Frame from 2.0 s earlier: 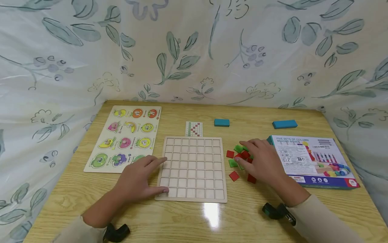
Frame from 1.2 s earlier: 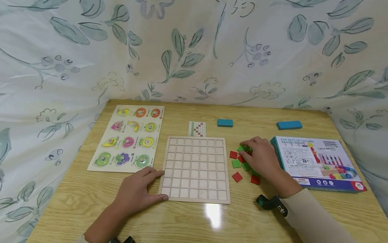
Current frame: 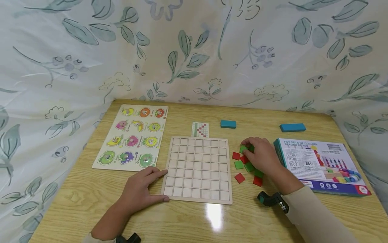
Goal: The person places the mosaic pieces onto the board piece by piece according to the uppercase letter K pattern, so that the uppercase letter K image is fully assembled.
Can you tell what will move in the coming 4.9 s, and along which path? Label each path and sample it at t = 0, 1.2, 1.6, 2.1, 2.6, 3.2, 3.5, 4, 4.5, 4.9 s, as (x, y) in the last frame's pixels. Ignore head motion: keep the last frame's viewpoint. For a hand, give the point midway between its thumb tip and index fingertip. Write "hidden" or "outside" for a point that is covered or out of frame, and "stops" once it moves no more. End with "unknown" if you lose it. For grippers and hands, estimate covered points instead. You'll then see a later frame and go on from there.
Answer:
green square mosaic tile: (243, 149) (225, 142) (211, 144) (193, 143) (185, 141) stops
right hand: (245, 147) (227, 140) (211, 140) (193, 139) (185, 137) (183, 141) stops

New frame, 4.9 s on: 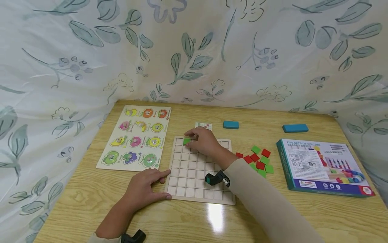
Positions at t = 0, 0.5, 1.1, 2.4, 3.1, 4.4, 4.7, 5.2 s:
green square mosaic tile: hidden hidden hidden (242, 165) (242, 165) (235, 159) (227, 156) (213, 153)
right hand: (186, 141) (191, 140) (205, 137) (243, 160) (242, 167) (237, 156) (228, 152) (214, 149)

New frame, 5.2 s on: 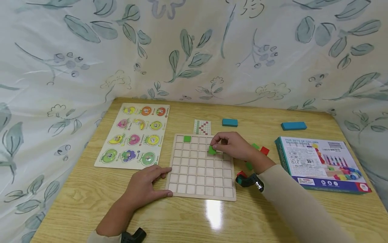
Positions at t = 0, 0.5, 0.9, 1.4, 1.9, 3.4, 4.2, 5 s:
green square mosaic tile: (212, 151) (199, 147) (191, 145) (187, 144) stops
right hand: (213, 147) (200, 144) (191, 141) (187, 141) (186, 144) (195, 143) (230, 143) (252, 145)

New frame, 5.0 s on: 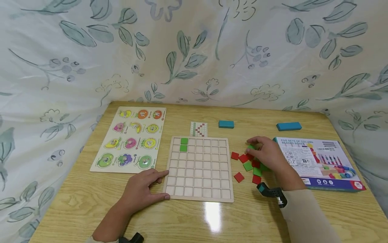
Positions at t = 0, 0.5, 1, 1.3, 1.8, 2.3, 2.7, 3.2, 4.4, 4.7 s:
green square mosaic tile: (251, 147) (250, 148) (247, 145) (245, 146) (244, 145) (230, 146) (218, 147) (204, 150) (181, 155) (181, 158)
right hand: (248, 146) (249, 146) (247, 145) (248, 143) (247, 142) (233, 142) (220, 144) (204, 146) (180, 153) (181, 157)

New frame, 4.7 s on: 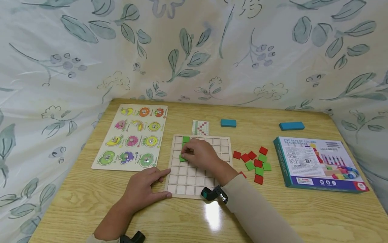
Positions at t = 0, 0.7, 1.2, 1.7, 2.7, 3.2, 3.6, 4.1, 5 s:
right hand: (182, 156) (184, 153) (185, 153) (194, 154) (228, 165) (245, 165) (250, 167) (250, 169) (247, 165)

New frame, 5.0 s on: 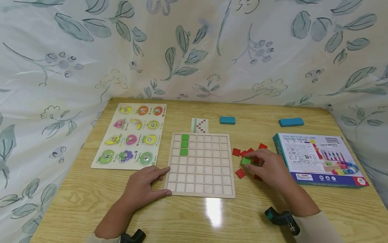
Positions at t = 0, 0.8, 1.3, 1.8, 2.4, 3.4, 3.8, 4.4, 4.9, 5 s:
green square mosaic tile: (246, 161) (228, 156) (215, 157) (201, 159) (187, 159) (183, 160) stops
right hand: (246, 162) (229, 156) (216, 158) (201, 160) (186, 161) (182, 162) (183, 162) (188, 161) (201, 162) (204, 163)

